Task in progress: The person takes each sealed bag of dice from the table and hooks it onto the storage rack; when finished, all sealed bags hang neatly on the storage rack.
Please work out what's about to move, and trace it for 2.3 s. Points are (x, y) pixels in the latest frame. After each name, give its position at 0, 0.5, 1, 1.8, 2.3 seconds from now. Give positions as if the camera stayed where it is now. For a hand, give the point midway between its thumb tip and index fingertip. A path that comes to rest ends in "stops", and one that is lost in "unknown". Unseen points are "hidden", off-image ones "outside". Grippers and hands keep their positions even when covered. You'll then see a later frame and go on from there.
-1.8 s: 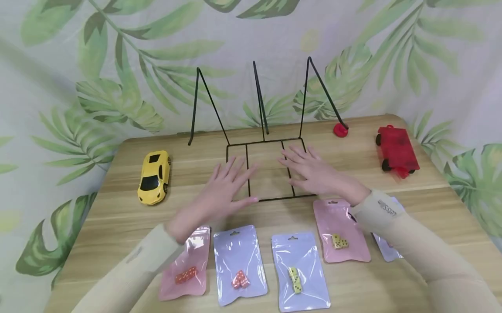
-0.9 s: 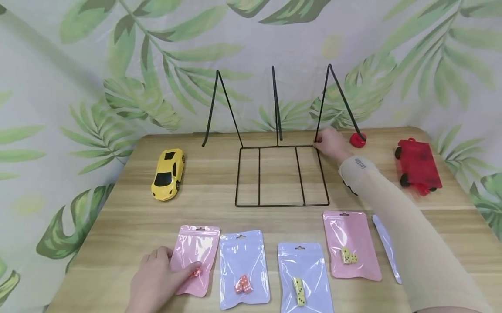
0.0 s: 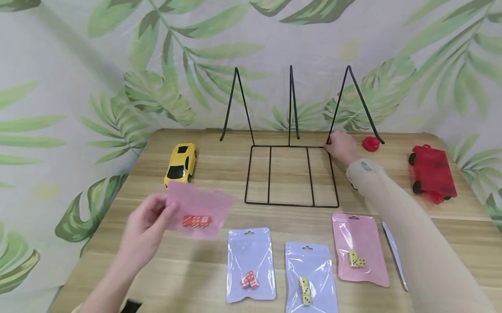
pink bag with red dice: (198, 211) (220, 170) (225, 156) (235, 115) (238, 102)
left hand: (171, 204) (194, 168) (201, 153) (213, 114) (217, 103)

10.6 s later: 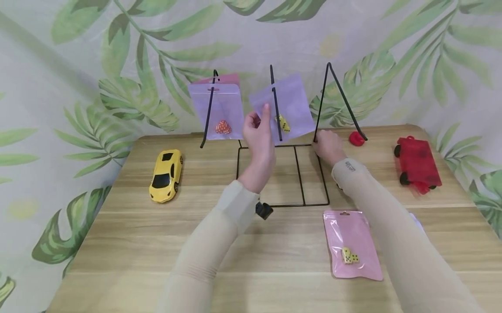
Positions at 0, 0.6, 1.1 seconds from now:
left hand: (258, 108) (256, 141) (232, 143)

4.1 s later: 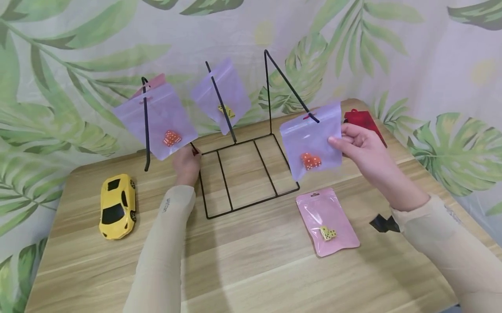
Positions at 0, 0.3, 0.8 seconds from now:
purple bag with red dice: (312, 142) (290, 116) (272, 87)
right hand: (316, 138) (294, 114) (279, 88)

